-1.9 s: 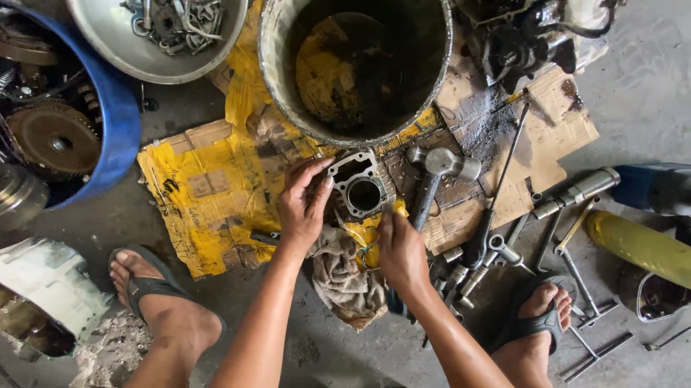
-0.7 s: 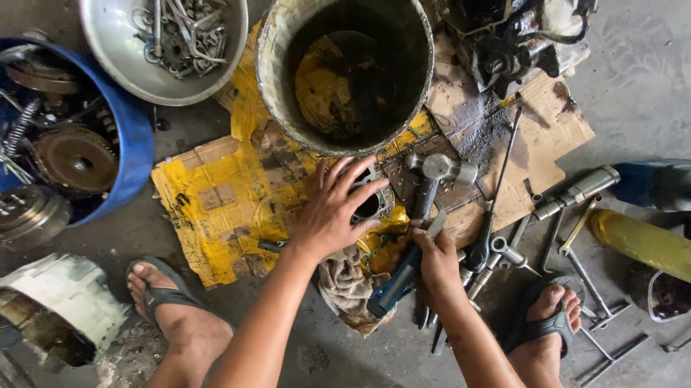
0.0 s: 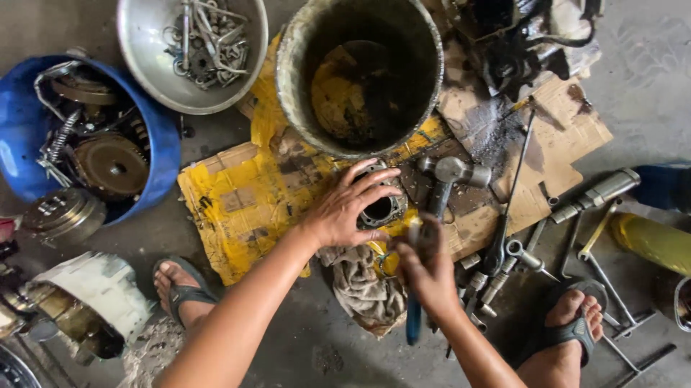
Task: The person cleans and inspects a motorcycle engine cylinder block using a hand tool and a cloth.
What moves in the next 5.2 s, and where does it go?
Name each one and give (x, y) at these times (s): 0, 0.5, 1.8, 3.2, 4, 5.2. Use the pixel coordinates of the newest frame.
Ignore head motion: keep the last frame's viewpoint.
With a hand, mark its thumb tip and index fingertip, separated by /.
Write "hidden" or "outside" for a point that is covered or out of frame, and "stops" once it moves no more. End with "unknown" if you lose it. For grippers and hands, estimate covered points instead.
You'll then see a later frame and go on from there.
blue-handled utility knife: (415, 285) (411, 262) (414, 255) stops
left hand: (388, 243)/(397, 192) (362, 231)/(391, 194) (385, 245)/(392, 201) (384, 242)/(391, 201) (384, 238)/(390, 201) (388, 234)/(390, 199)
right hand: (398, 249)/(414, 219) (403, 252)/(413, 220) (395, 253)/(388, 236) (394, 254)/(387, 235) (398, 251)/(391, 232) (401, 248)/(391, 227)

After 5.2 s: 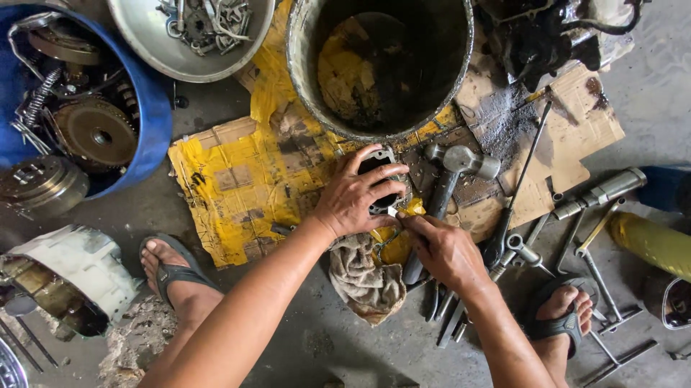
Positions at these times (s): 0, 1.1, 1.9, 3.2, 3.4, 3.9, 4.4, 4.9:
metal engine cylinder block: (381, 183) (381, 182) (382, 180) (385, 191) (385, 185) (281, 217) (293, 187) (299, 180)
blue-handled utility knife: (428, 244) (430, 240) (440, 231) (440, 240) (462, 222) (432, 220) (373, 242) (344, 242)
left hand: (397, 224)/(401, 187) (400, 219)/(400, 187) (406, 207)/(401, 184) (407, 231)/(407, 175) (398, 220)/(401, 168) (271, 228)/(272, 167) (315, 216)/(295, 159) (322, 229)/(318, 176)
right hand: (410, 239)/(401, 216) (410, 234)/(406, 219) (417, 226)/(412, 210) (419, 239)/(412, 222) (439, 221)/(439, 202) (411, 208)/(414, 187) (342, 230)/(344, 203) (327, 230)/(319, 212)

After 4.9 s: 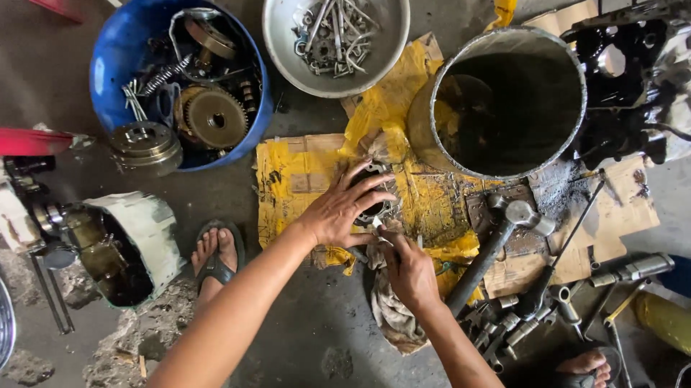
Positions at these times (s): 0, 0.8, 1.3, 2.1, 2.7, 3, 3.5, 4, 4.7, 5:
blue-handled utility knife: (402, 262) (411, 255) (413, 252) (419, 251) (423, 245) (424, 235) (421, 251) (425, 241) stops
left hand: (381, 245)/(392, 196) (387, 236)/(388, 202) (388, 233)/(387, 203) (393, 231)/(393, 185) (393, 227)/(390, 194) (394, 217)/(385, 194) (393, 232)/(391, 192) (391, 225)/(386, 196) (393, 230)/(389, 193) (392, 225)/(386, 196)
right hand: (387, 247)/(384, 229) (388, 245)/(388, 232) (393, 242)/(392, 226) (395, 240)/(389, 226) (396, 235)/(392, 221) (398, 226)/(393, 216) (395, 242)/(387, 225) (396, 234)/(394, 221) stops

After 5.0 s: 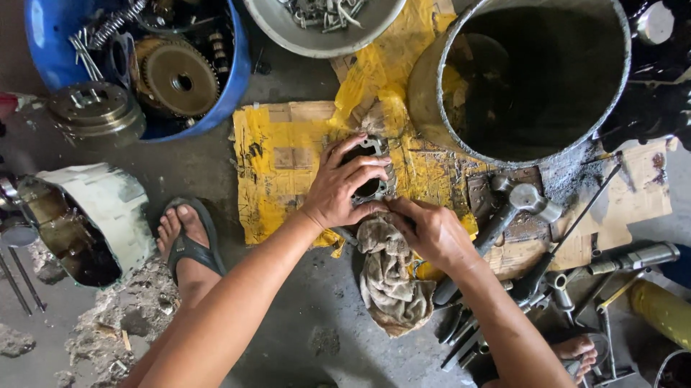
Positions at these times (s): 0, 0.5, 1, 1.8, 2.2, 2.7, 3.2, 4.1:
metal engine cylinder block: (367, 172) (369, 177) (370, 177) (385, 184) stops
blue-handled utility knife: (421, 230) (424, 229) (425, 230) (435, 240) (440, 236) (459, 215) stops
left hand: (388, 206)/(383, 175) (392, 211)/(384, 169) (391, 210)/(380, 163) (383, 166)/(364, 155) (402, 152)/(392, 154) (404, 146)/(392, 149) (404, 146)/(393, 145) (403, 145)/(393, 143)
right hand: (392, 220)/(389, 205) (395, 215)/(388, 200) (393, 220)/(391, 204) (420, 210)/(419, 211) (417, 206)/(422, 202) (414, 190)/(419, 185) stops

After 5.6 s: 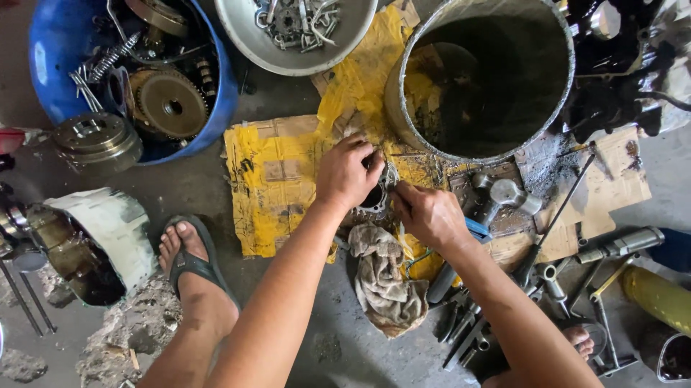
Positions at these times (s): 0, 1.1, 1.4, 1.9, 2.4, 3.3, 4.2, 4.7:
blue-handled utility knife: (441, 212) (433, 223) (433, 224) (432, 224) (432, 224) (433, 224) (429, 237) (432, 233)
right hand: (395, 200)/(402, 196) (392, 200)/(399, 202) (391, 198)/(400, 202) (391, 201)/(400, 204) (389, 200)/(397, 202) stops

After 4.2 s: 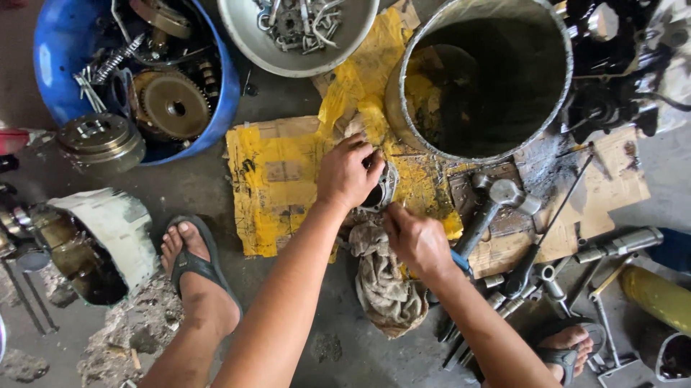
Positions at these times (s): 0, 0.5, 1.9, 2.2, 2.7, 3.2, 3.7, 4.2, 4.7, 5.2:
metal engine cylinder block: (370, 188) (371, 187) (371, 188) (370, 190) (371, 188) (370, 193) (368, 197) (363, 200) (362, 198) (362, 191)
blue-handled utility knife: (430, 238) (433, 234) (435, 230) (437, 229) (434, 228) (419, 241) (418, 277) (408, 262) (410, 257) (426, 245)
left hand: (381, 153)/(373, 151) (381, 151)/(372, 151) (382, 152)/(372, 159) (381, 154)/(371, 161) (381, 154)/(372, 157) (380, 160)/(369, 163) (388, 219)/(367, 172) (376, 243)/(379, 197) (383, 232)/(381, 194) (386, 224)/(374, 194)
right hand: (388, 212)/(392, 210) (388, 209)/(395, 207) (390, 206)/(398, 209) (390, 208)/(397, 209) (388, 207)/(396, 209) (402, 211)/(401, 204) (436, 221)/(423, 228) (390, 254)/(387, 220) (395, 249)/(382, 222) (391, 231)/(389, 220)

